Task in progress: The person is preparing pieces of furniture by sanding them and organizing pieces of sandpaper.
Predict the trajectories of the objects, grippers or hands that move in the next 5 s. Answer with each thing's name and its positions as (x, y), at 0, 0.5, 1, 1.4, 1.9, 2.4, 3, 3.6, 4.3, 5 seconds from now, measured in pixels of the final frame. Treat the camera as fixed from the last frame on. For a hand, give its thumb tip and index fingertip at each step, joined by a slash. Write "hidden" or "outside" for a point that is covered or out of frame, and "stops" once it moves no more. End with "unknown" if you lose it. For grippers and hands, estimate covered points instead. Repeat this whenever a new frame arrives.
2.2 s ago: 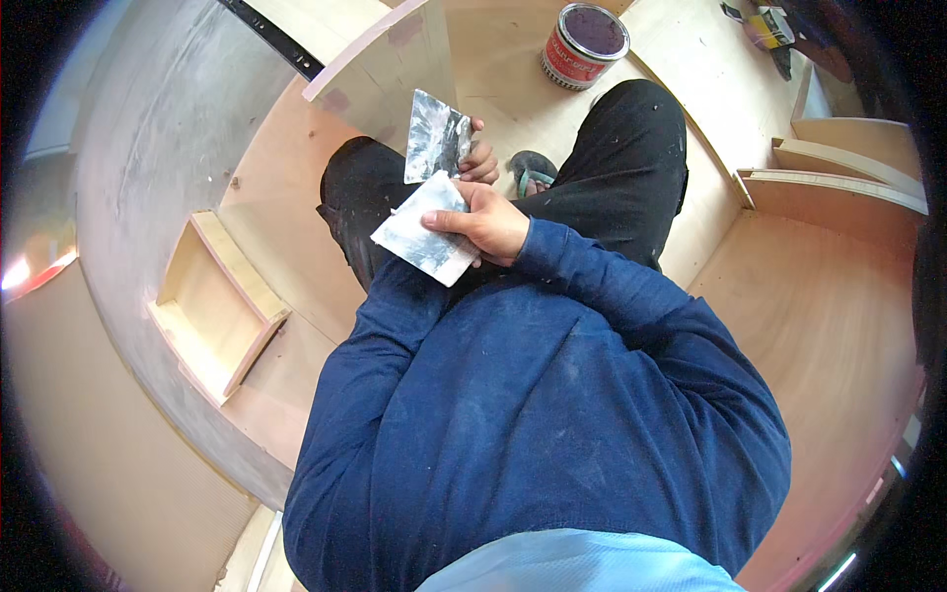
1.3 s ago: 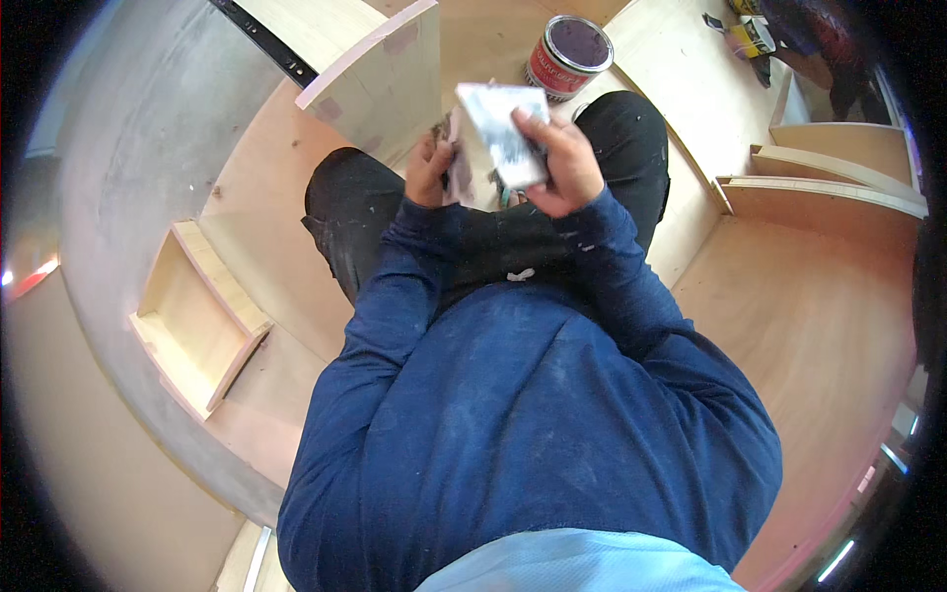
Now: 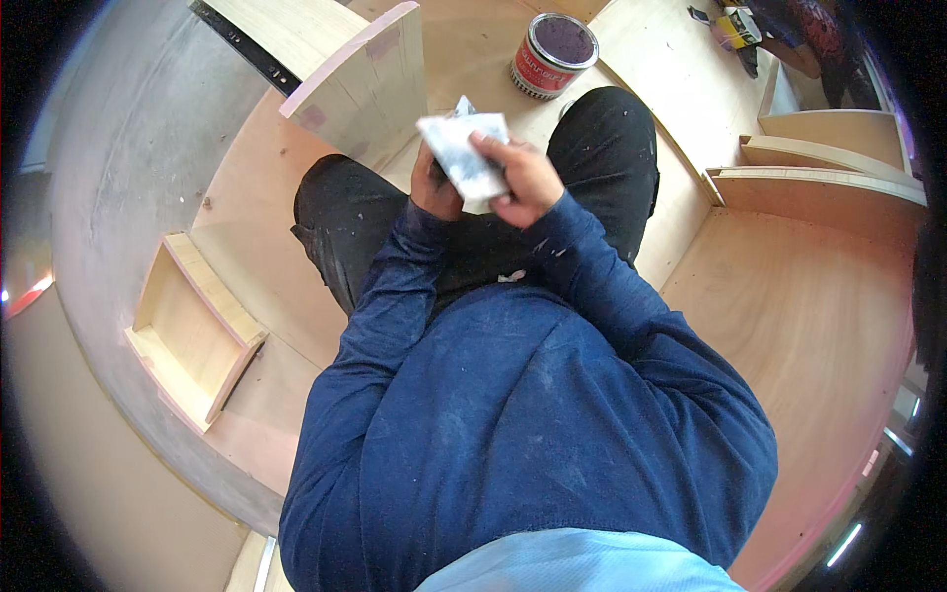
mottled metal putty scraper: (463, 108) (436, 124) (432, 128) (443, 133) (428, 133) stops
pink-stained metal putty scraper: (466, 154) (464, 193) (499, 143) (503, 142) (508, 136) stops
left hand: (459, 146)/(463, 129) (435, 138)/(423, 115) (439, 135)/(437, 123) (463, 142)/(448, 124) (426, 132)/(424, 132) stops
right hand: (483, 134)/(471, 132) (473, 172)/(463, 166) (519, 122)/(506, 117) (547, 116)/(495, 117) (536, 118)/(501, 113) (539, 115)/(505, 105) (537, 113)/(510, 107) (536, 115)/(505, 111) (538, 121)/(492, 116) (526, 119)/(501, 117)

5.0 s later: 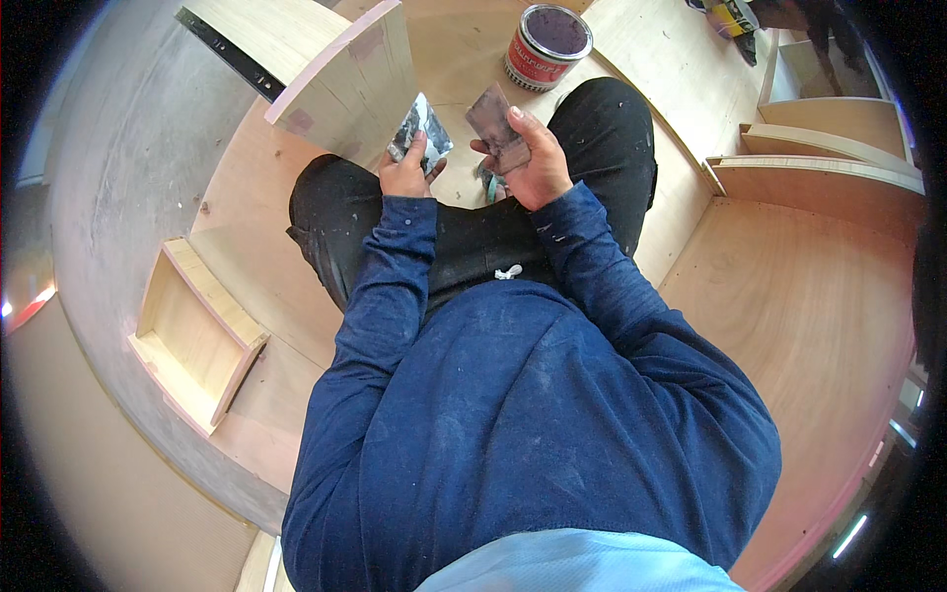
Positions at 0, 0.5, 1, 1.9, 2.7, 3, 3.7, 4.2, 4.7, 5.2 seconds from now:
mottled metal putty scraper: (420, 132) (420, 131) (420, 131) (421, 132) (426, 130) (426, 132) (432, 132) (438, 133) stops
pink-stained metal putty scraper: (497, 127) (491, 130) (493, 128) (492, 135) (474, 147) (458, 146) (457, 145) (481, 161) (478, 163) (469, 149)
left hand: (419, 133)/(417, 130) (420, 133)/(418, 131) (420, 134)/(417, 131) (421, 133)/(417, 132) (454, 139)/(418, 129) (456, 141)/(408, 126) (457, 141)/(405, 124) (465, 148)/(399, 121) stops
right hand: (517, 113)/(492, 112) (512, 113)/(486, 116) (515, 112)/(490, 114) (504, 123)/(484, 114) (474, 147)/(468, 123) (462, 158)/(457, 130) (460, 162)/(457, 137) (502, 133)/(456, 144) (489, 140)/(455, 142) (465, 159)/(451, 134)

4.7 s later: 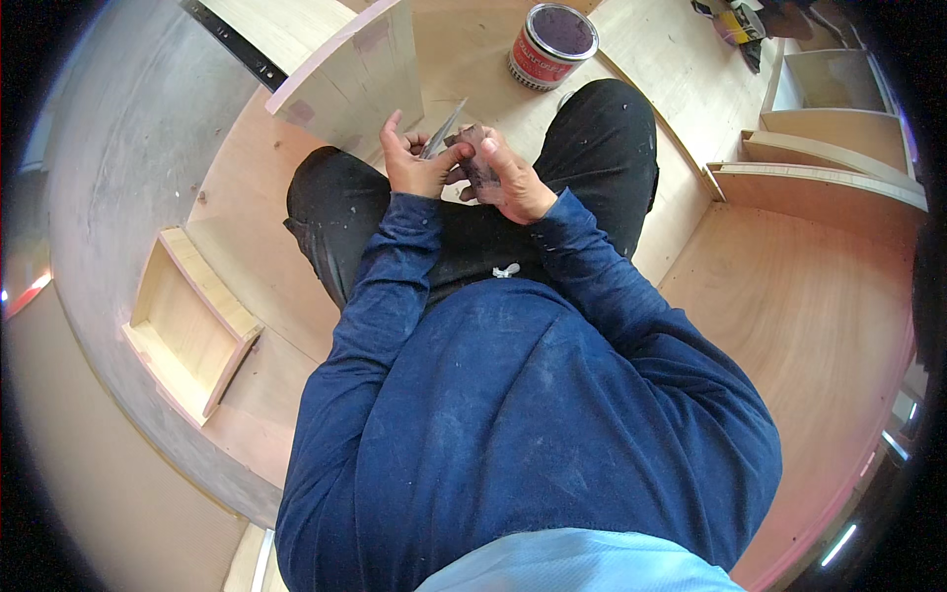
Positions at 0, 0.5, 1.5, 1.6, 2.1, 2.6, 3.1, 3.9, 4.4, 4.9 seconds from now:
mottled metal putty scraper: (442, 130) (444, 130) (439, 130) (435, 126) (407, 115) (406, 114) (406, 115) (399, 120) (402, 140) (406, 160)
pink-stained metal putty scraper: (479, 160) (470, 145) (469, 142) (463, 142) (445, 130) (449, 140) (448, 141) (437, 122) (363, 82) (360, 81)
left hand: (469, 147)/(403, 118) (466, 145)/(402, 115) (462, 141)/(398, 115) (460, 135)/(398, 113) (376, 117)/(408, 108) (421, 137)/(424, 116) (422, 139)/(424, 116) (378, 124)/(405, 112) (387, 130)/(399, 114) (392, 129)/(402, 114)
right hand: (491, 138)/(457, 138) (466, 156)/(453, 130) (478, 149)/(453, 136) (466, 158)/(456, 126) (431, 170)/(465, 90) (441, 182)/(452, 120) (439, 183)/(477, 99) (422, 150)/(465, 79) (342, 118)/(392, 50) (344, 114)/(396, 49)

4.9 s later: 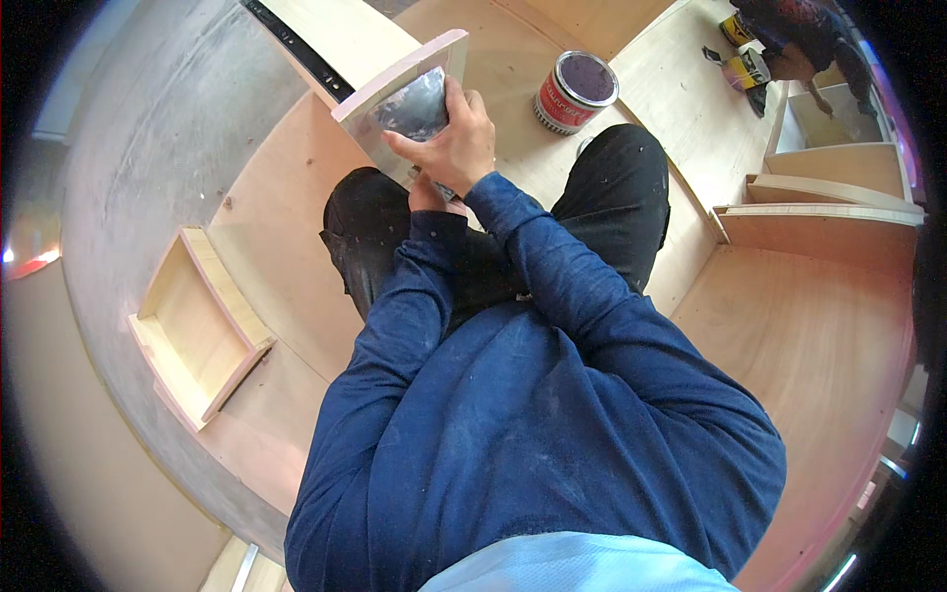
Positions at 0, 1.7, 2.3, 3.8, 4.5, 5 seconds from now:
mottled metal putty scraper: (441, 188) (452, 157) (460, 156) (437, 168) (444, 180) (432, 252)
pink-stained metal putty scraper: (414, 107) (496, 151) (513, 150) (506, 147) (524, 149) (457, 177)
left hand: (431, 157)/(441, 144) (460, 170)/(458, 162) (464, 159)/(453, 143) (418, 153)/(436, 149) (417, 167)/(443, 159) (414, 217)/(424, 222)
right hand: (397, 135)/(448, 82) (493, 159)/(488, 143) (518, 158)/(523, 163) (523, 151)/(530, 121) (518, 155)/(530, 170) (467, 196)/(480, 201)

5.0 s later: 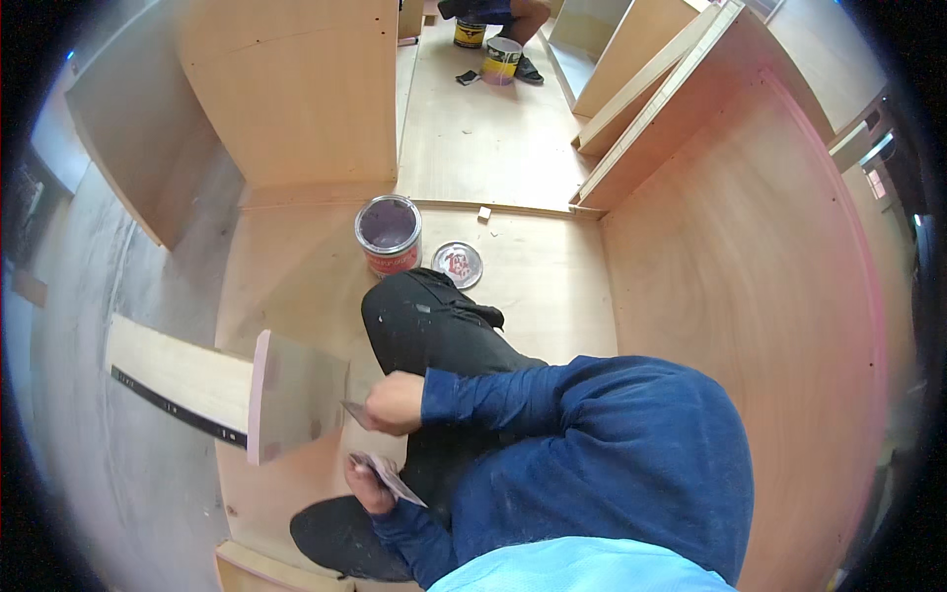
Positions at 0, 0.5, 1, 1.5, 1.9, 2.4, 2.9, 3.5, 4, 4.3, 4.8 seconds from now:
mottled metal putty scraper: (389, 478) (438, 507) (499, 556) (464, 563) (410, 292) (308, 205) outside outside outside outside outside
pink-stained metal putty scraper: (358, 414) (396, 388) (445, 352) (505, 308) (654, 225) (539, 72) (452, 59) outside outside outside outside
left hand: (356, 470)/(366, 460) (406, 498)/(429, 489) (466, 543)/(501, 548) (415, 556)/(497, 556) (359, 265)/(428, 296) (289, 197)/(338, 194) outside outside outside outside outside
right hand: (376, 423)/(388, 415) (411, 458)/(418, 450) (505, 524)/(502, 516) (481, 281)/(507, 302) (647, 199)/(654, 212) (543, 54)/(553, 82) (459, 46)/(478, 72) outside outside outside outside

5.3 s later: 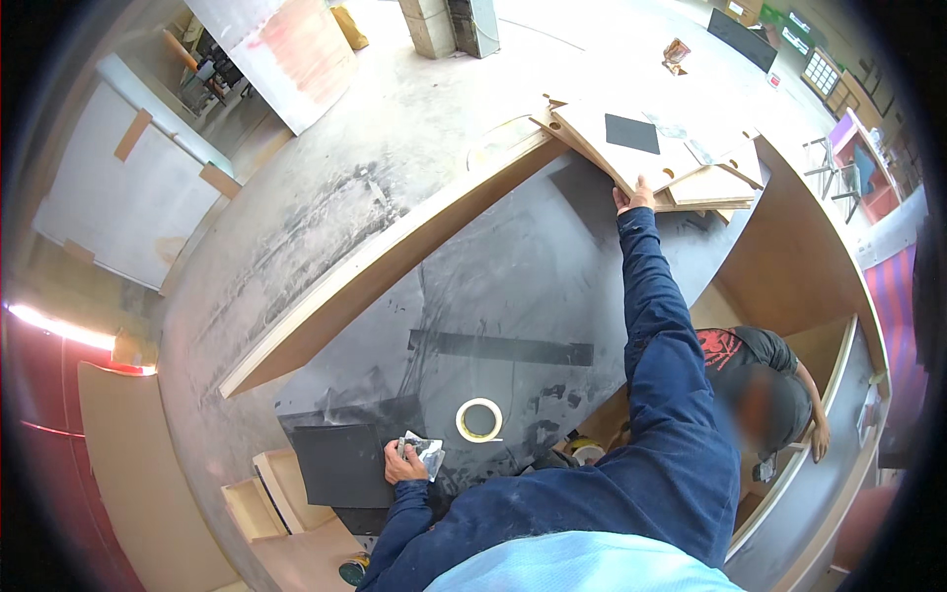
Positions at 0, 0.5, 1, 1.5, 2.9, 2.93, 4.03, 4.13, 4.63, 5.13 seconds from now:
mottled metal putty scraper: (422, 454) (422, 454) (424, 452) (425, 452) (433, 444) (432, 444) (369, 555) (360, 551) (360, 526) (367, 545)
pink-stained metal putty scraper: (426, 454) (427, 454) (429, 452) (429, 451) (439, 446) (438, 446) (372, 553) (362, 550) (363, 526) (370, 544)
light wooden cabinet door panel: (639, 142) (642, 144) (637, 162) (635, 181) (491, 296) (478, 306) (350, 429) stops
metal scraper with pink grip edge: (698, 152) (699, 155) (693, 187) (691, 202) (578, 261) (561, 268) (368, 384) (366, 386) (353, 410) (362, 390)
left hand: (409, 444)/(396, 442) (410, 444)/(397, 443) (409, 443)/(396, 442) (409, 443)/(397, 443) (419, 441)/(407, 433) (417, 441)/(404, 433) (364, 566)/(365, 560) (354, 561)/(354, 555) (349, 535)/(347, 530) (358, 552)/(355, 548)
right hand: (645, 175)/(636, 180) (639, 188)/(642, 183) (630, 243)/(634, 237) (642, 256)/(638, 257) (585, 349)/(584, 345) (577, 354)/(574, 352) (417, 435)/(428, 427) (416, 433)/(427, 426) (396, 440)/(402, 428) (372, 394)/(393, 368)

